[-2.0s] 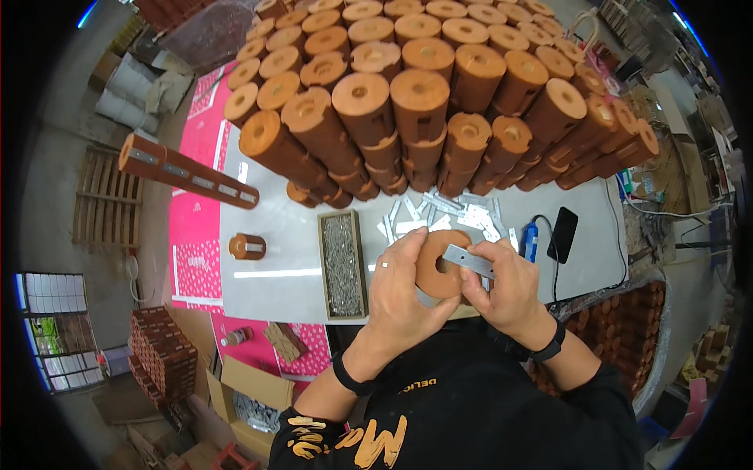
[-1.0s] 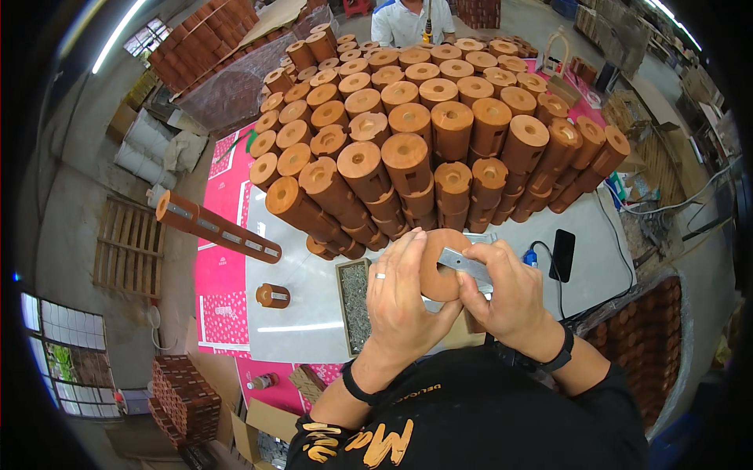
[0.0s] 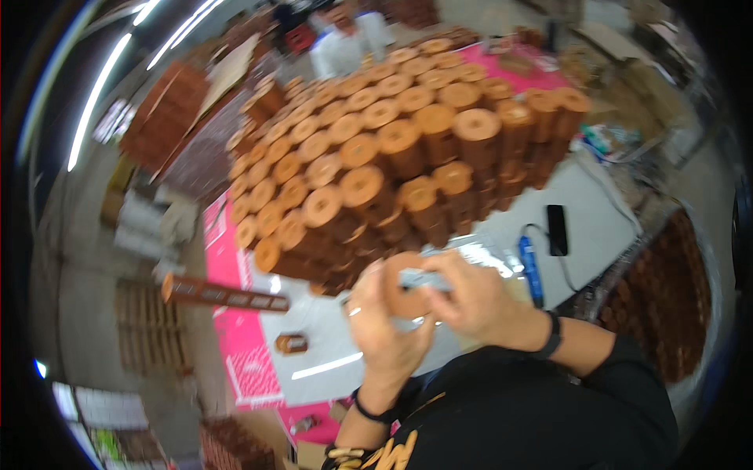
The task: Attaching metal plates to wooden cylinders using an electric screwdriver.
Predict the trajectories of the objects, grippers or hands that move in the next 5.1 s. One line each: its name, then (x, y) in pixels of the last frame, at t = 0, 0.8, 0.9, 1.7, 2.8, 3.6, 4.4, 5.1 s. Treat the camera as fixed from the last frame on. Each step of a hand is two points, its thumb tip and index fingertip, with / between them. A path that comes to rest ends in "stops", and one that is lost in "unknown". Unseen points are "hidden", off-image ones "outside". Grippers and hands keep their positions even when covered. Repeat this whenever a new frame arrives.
wooden cylinder with a centre hole: (406, 287) (424, 306) (424, 308) (408, 345) stops
flat metal plate: (424, 280) (483, 276) (487, 275) (476, 295) (466, 288) stops
left hand: (425, 299)/(378, 267) (444, 320)/(407, 277) (444, 321)/(406, 277) (424, 346)/(389, 321) (433, 356)/(400, 332) stops
right hand: (424, 295)/(423, 268) (480, 281)/(483, 267) (483, 280)/(486, 266) (479, 299)/(477, 289) (467, 290)/(468, 283) stops

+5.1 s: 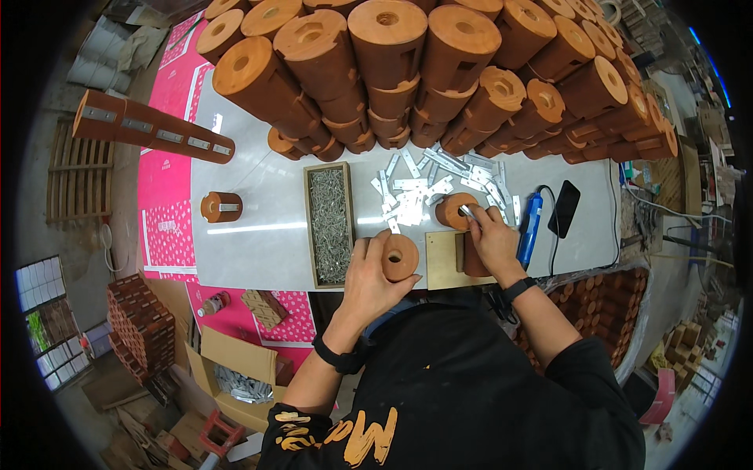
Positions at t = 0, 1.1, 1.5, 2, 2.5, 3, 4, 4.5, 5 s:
wooden cylinder with a centre hole: (397, 257) (398, 255) (398, 255) (397, 255) (398, 256) (398, 257) (567, 207) (563, 202) (558, 198)
flat metal plate: (469, 213) (470, 216) (471, 216) (472, 216) (470, 217) (470, 217) (587, 222) (586, 214) (584, 212)
left hand: (413, 278)/(389, 232) (414, 277)/(389, 230) (414, 277)/(388, 230) (413, 276)/(388, 230) (414, 277)/(390, 230) (415, 278)/(389, 231) (554, 229)/(586, 113) (548, 221)/(587, 111) (540, 220)/(579, 112)
right hand: (471, 220)/(472, 211) (469, 218)/(472, 213) (469, 218)/(472, 214) (469, 219)/(472, 215) (468, 219)/(471, 214) (468, 220)/(471, 215) (581, 226)/(588, 208) (579, 219)/(584, 202) (578, 219)/(582, 200)

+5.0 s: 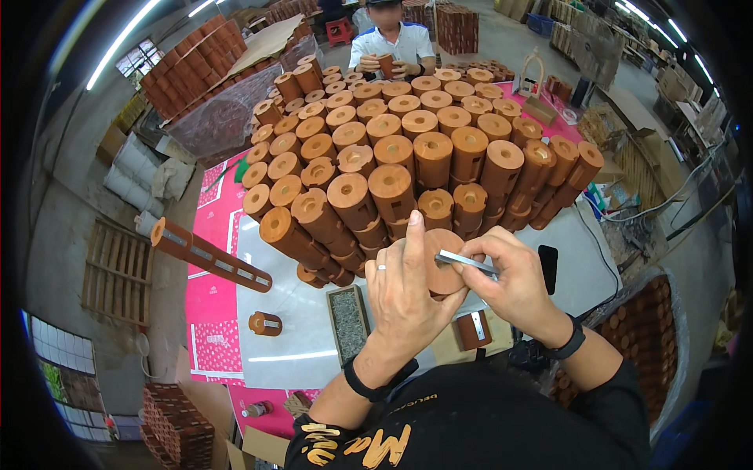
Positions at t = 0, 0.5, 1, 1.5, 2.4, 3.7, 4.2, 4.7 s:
wooden cylinder with a centre hole: (441, 261) (436, 264) (427, 261) (429, 263) (401, 266) (437, 269) stops
flat metal plate: (467, 262) (461, 265) (452, 263) (453, 263) (495, 249) (468, 267) (466, 272) (464, 275)
left hand: (455, 279)/(412, 216) (450, 281)/(409, 219) (447, 280)/(398, 222) (449, 280)/(399, 222) (349, 244)/(391, 241) (457, 290)/(417, 247) (455, 292)/(416, 249) (452, 293)/(421, 253)
right hand: (463, 267)/(465, 256) (456, 271)/(460, 259) (451, 270)/(454, 261) (451, 271)/(454, 260) (494, 255)/(498, 253) (467, 270)/(469, 260) (464, 276)/(466, 266) (463, 280)/(464, 267)

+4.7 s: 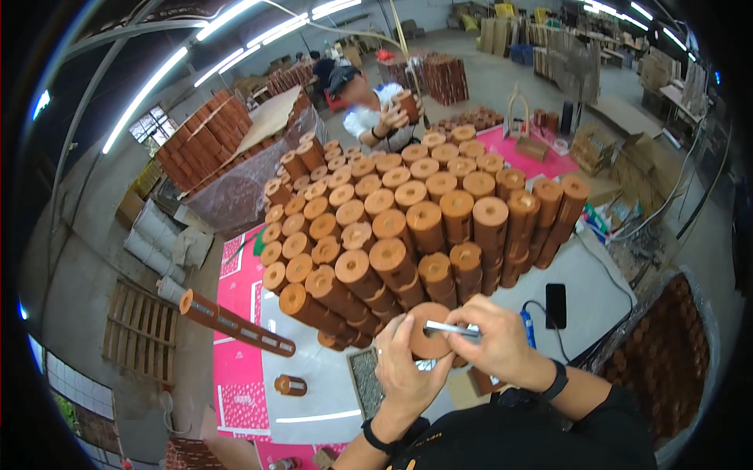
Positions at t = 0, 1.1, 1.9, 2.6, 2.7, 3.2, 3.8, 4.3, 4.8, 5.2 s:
wooden cylinder with a centre hole: (429, 330) (381, 321) (468, 322) (427, 316) (413, 323) (406, 343) (419, 383) (527, 368) (604, 308) (644, 267)
flat metal plate: (453, 329) (533, 305) (568, 324) (568, 317) (564, 321) (547, 343) (505, 357) (545, 359) (627, 305) (629, 415)
left hand: (449, 345)/(411, 315) (340, 301)/(380, 292) (479, 340)/(447, 303) (419, 327)/(387, 308) (376, 324)/(386, 305) (377, 344)/(385, 325) (434, 395)/(404, 367) (523, 391)/(536, 340) (566, 365)/(570, 317) (486, 423)/(458, 403)
right hand: (453, 334)/(452, 323) (533, 310)/(535, 312) (567, 324)/(568, 330) (566, 316)/(568, 320) (561, 320)/(563, 322) (546, 345)/(549, 347) (504, 369)/(496, 358) (526, 364)/(542, 356) (621, 308)/(622, 316) (649, 281)/(647, 288)

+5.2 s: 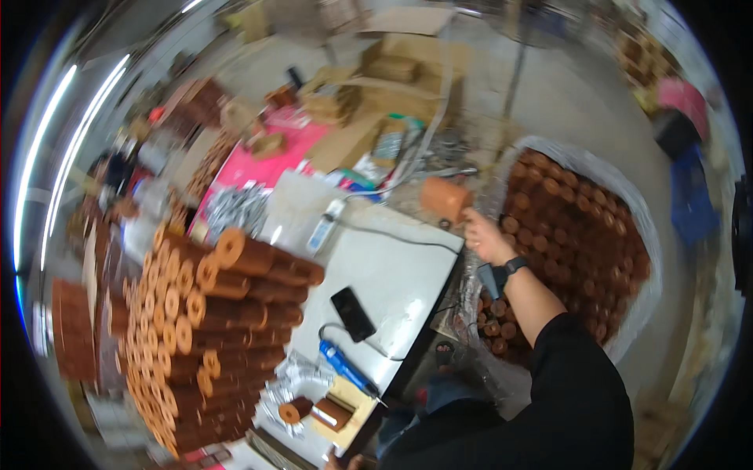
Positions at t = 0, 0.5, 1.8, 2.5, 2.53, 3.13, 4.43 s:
wooden cylinder with a centre hole: (446, 199) (588, 409) (660, 451) hidden hidden hidden hidden
flat metal plate: (530, 370) (593, 426) hidden hidden hidden hidden outside
left hand: (361, 457)/(332, 448) (393, 366)/(393, 339) (654, 369)/(652, 359) (659, 431)/(654, 426) (660, 431)/(656, 427) (650, 453)/(643, 450) outside
right hand: (464, 210)/(466, 219) (591, 419)/(588, 419) (661, 455)/(655, 459) (660, 422)/(657, 425) (658, 423)/(655, 426) (654, 426)/(651, 428) outside/(568, 469)

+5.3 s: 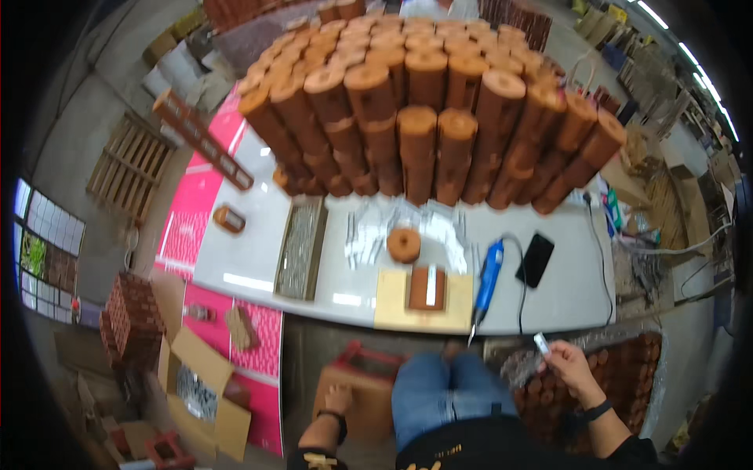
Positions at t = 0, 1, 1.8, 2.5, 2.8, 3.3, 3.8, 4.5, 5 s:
flat metal plate: (542, 345) (422, 285) (412, 292) (391, 308) (385, 296) (362, 271) (379, 294) hidden hidden
wooden cylinder with a metal plate: (427, 288) (427, 288) (427, 288) (427, 288) (427, 288) (426, 293) (427, 291) (405, 303) (417, 298)
left hand: (348, 399)/(348, 389) (352, 297)/(359, 291) (349, 263)/(358, 255) (354, 290)/(362, 282) (389, 305)/(389, 299) (363, 259)/(366, 258) (390, 301)/(391, 287) (389, 324)/(391, 268) (406, 326)/(407, 266)
right hand: (543, 355)/(538, 357) (426, 289)/(421, 294) (416, 298)/(410, 302) (393, 318)/(389, 317) (387, 315)/(382, 312) (417, 310)/(442, 277) (458, 362)/(454, 371) (442, 381)/(442, 379) (460, 388)/(457, 386)

